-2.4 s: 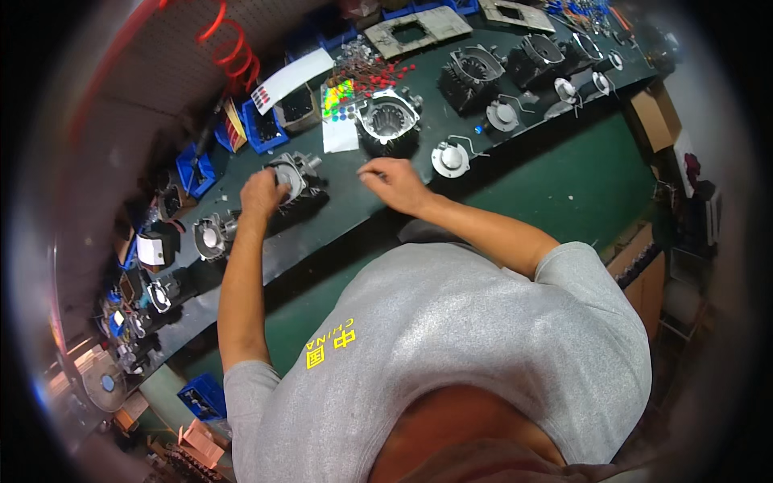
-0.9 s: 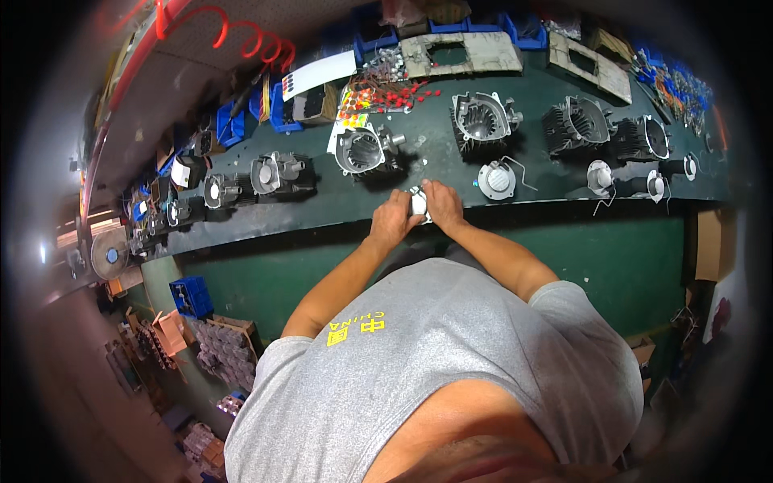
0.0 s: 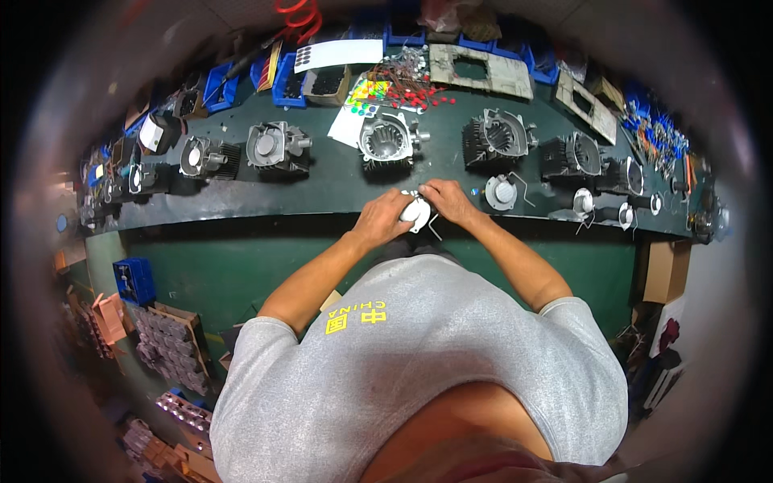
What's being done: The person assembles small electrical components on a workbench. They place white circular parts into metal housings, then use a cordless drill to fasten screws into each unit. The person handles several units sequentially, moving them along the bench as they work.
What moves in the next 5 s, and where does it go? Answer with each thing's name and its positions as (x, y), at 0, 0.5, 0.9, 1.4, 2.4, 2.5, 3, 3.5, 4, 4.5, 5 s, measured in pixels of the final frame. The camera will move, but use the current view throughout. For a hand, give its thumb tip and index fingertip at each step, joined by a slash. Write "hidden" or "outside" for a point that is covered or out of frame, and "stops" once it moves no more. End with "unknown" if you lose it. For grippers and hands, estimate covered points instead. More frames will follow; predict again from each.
white circular flanged part with wire: (414, 214) (392, 209) (390, 187) (397, 173) (389, 136) (391, 136) (391, 136) (392, 139) (392, 141) (391, 144) (386, 135)
left hand: (410, 222)/(412, 198) (396, 220)/(392, 192) (395, 205)/(384, 177) (394, 193)/(380, 163) (390, 144)/(373, 127) (393, 144)/(376, 126) (393, 145)/(376, 127) (393, 148)/(378, 132) (393, 148)/(377, 135) (390, 148)/(377, 132) (387, 146)/(372, 132)
right hand: (422, 191)/(424, 191) (403, 192)/(401, 181) (397, 168)/(395, 159) (396, 145)/(386, 135) (385, 114)/(369, 107) (384, 114)/(368, 109) (380, 115)/(367, 112) (380, 116)/(369, 115) (375, 121)/(378, 121) (374, 117)/(373, 117) (491, 72)/(482, 72)

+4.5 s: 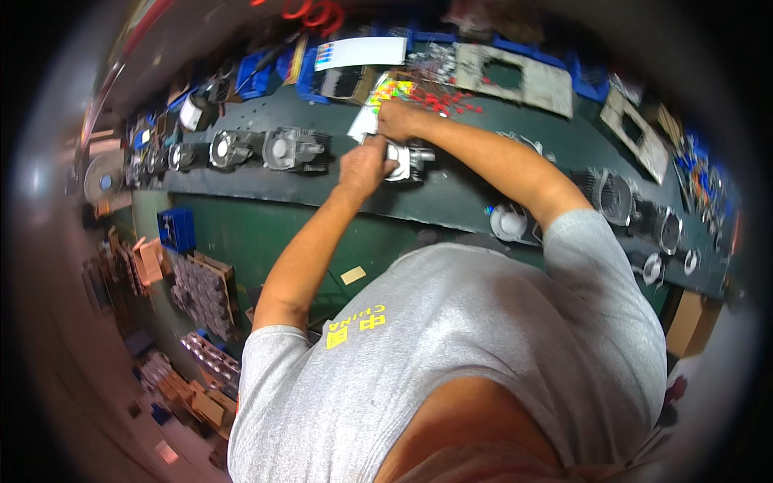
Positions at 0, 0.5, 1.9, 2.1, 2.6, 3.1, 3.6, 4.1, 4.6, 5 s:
white circular flanged part with wire: (508, 222) (508, 222) (508, 220) (509, 221) (511, 220) (514, 227) (511, 249) (525, 235) (508, 188) (521, 168)
left hand: (394, 164)/(382, 145) (391, 161)/(378, 145) (502, 232)/(499, 210) (503, 233)/(499, 209) (503, 231)/(501, 206) (505, 232)/(508, 210) (502, 254)/(506, 227) (517, 246)/(522, 218) (505, 195)/(490, 169) (517, 177)/(504, 155)
right hand: (383, 128)/(385, 126) (495, 97)/(489, 95) (515, 200)/(514, 210) (515, 201)/(513, 210) (520, 208)/(518, 200) (522, 225)/(523, 200) (517, 225)/(513, 212) (539, 211)/(533, 194) (560, 143)/(551, 137) (538, 131)/(529, 115)

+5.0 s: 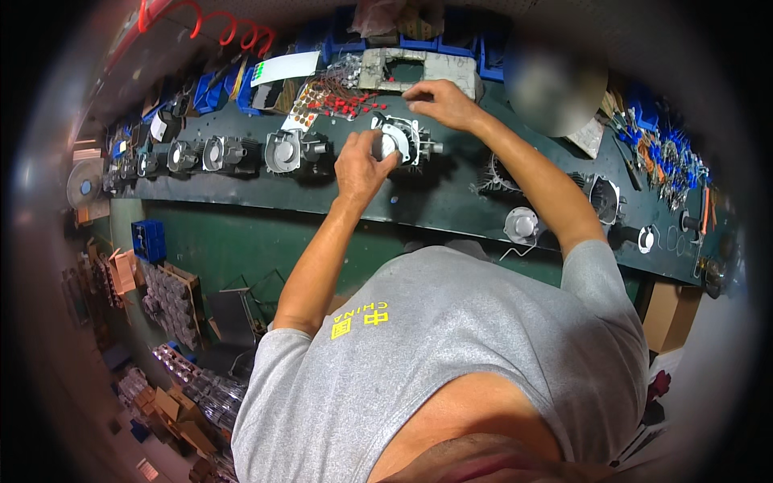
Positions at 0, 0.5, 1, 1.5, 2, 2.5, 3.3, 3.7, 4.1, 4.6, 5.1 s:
left hand: (393, 154)/(379, 135) (401, 150)/(389, 130) (403, 152)/(393, 133) (399, 153)/(391, 141) (399, 158)/(394, 142) (406, 152)/(397, 139) (452, 178)/(450, 166) (516, 230)/(525, 207) (514, 231)/(522, 209) (516, 231)/(525, 211) (504, 243)/(508, 219)
right hand: (413, 108)/(406, 97) (397, 116)/(382, 108) (400, 118)/(389, 112) (393, 114)/(395, 113) (395, 118)/(398, 120) (397, 116)/(400, 111) (509, 242)/(508, 238) (525, 224)/(521, 223) (530, 220)/(528, 222) (536, 223)/(538, 212) (521, 219)/(516, 211)

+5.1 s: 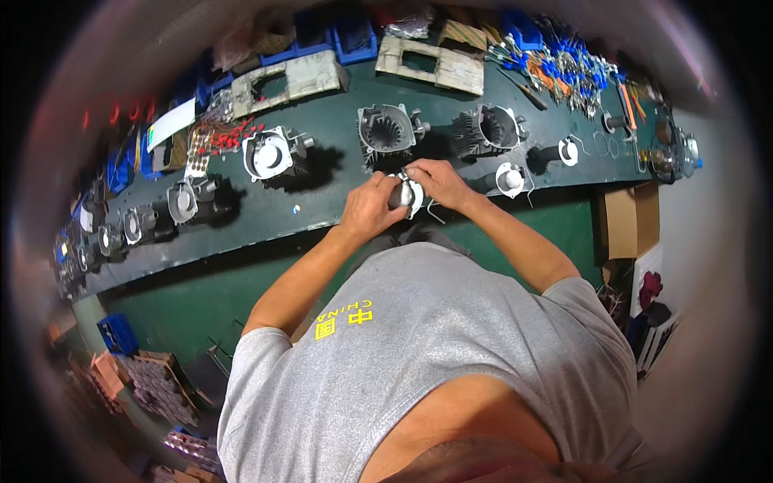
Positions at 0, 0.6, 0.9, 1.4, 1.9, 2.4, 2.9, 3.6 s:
white circular flanged part with wire: (407, 194) (398, 171) (402, 157) (382, 131) (385, 128) (387, 130) (387, 134) (383, 137)
left hand: (403, 207)/(397, 182) (401, 189)/(389, 158) (405, 173)/(386, 146) (387, 141)/(361, 126) (388, 135)/(369, 121) (389, 138)/(373, 128) (380, 140)/(371, 130) (372, 143)/(370, 129)
right hand: (412, 177)/(407, 172) (409, 148)/(398, 141) (411, 126)/(396, 116) (406, 105)/(394, 100) (377, 104)/(361, 96) (377, 108)/(363, 105) (373, 109)/(371, 110) (372, 114)/(368, 112)

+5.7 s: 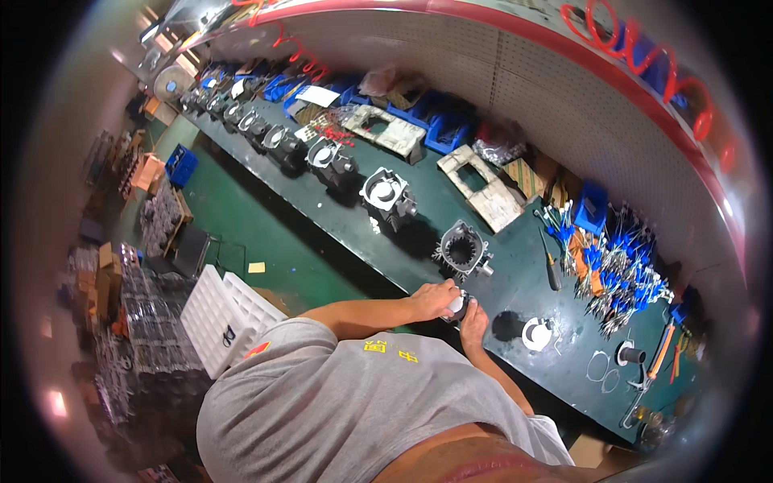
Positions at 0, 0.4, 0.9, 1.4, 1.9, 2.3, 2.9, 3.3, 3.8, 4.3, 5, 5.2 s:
white circular flanged part with wire: (457, 305) (457, 305) (451, 305) (408, 300) (390, 285) (408, 261) (468, 241) (467, 245) stops
left hand: (449, 314)/(456, 296) (449, 314)/(456, 294) (444, 314)/(450, 294) (408, 308)/(412, 288) (393, 296)/(400, 273) (402, 272)/(405, 246) (461, 251)/(456, 227) (458, 255)/(453, 232) (465, 255)/(462, 233) (465, 258)/(464, 237) (462, 259)/(462, 242) (460, 259)/(459, 244)
right hand: (474, 300)/(469, 307) (474, 299)/(467, 304) (458, 313)/(465, 303) (428, 287)/(431, 282) (417, 278)/(424, 270) (470, 247)/(478, 235) (500, 241)/(498, 234) (483, 230)/(479, 224) (475, 229)/(470, 219) (475, 230)/(469, 220) (473, 230)/(475, 228) (472, 231)/(475, 232)

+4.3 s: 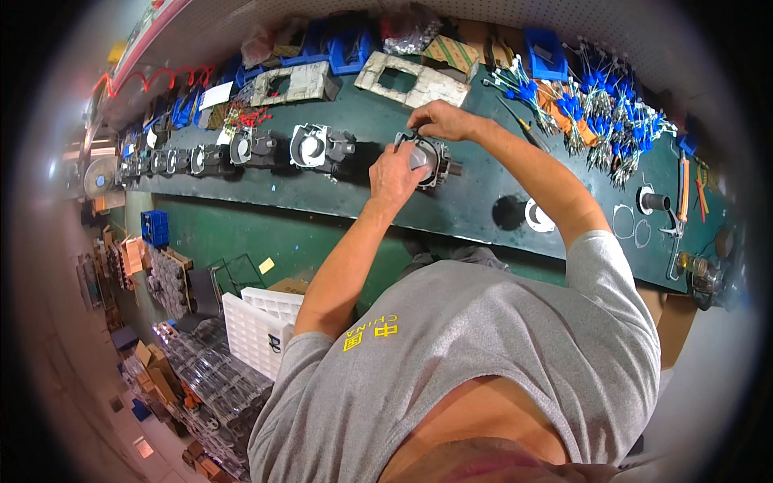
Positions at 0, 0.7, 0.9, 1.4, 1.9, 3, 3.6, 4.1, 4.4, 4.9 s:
white circular flanged part with wire: (419, 159) (421, 160) (422, 160) (422, 162) (415, 163) (381, 185) hidden hidden hidden hidden
left hand: (425, 169)/(412, 149) (421, 171)/(412, 154) (421, 172)/(412, 158) (418, 175)/(412, 160) (418, 166)/(412, 157) (342, 320)/(340, 321) (262, 282)/(259, 282) (255, 288)/(253, 288) (230, 285)/(232, 286) (230, 281)/(233, 283)
right hand: (421, 134)/(410, 128) (419, 135)/(421, 132) (419, 136)/(423, 136) (427, 137)/(428, 139) (421, 124)/(424, 122) (296, 248)/(299, 247) (254, 206)/(258, 205) (219, 214)/(222, 214) (185, 222)/(189, 221) (180, 218)/(182, 217)

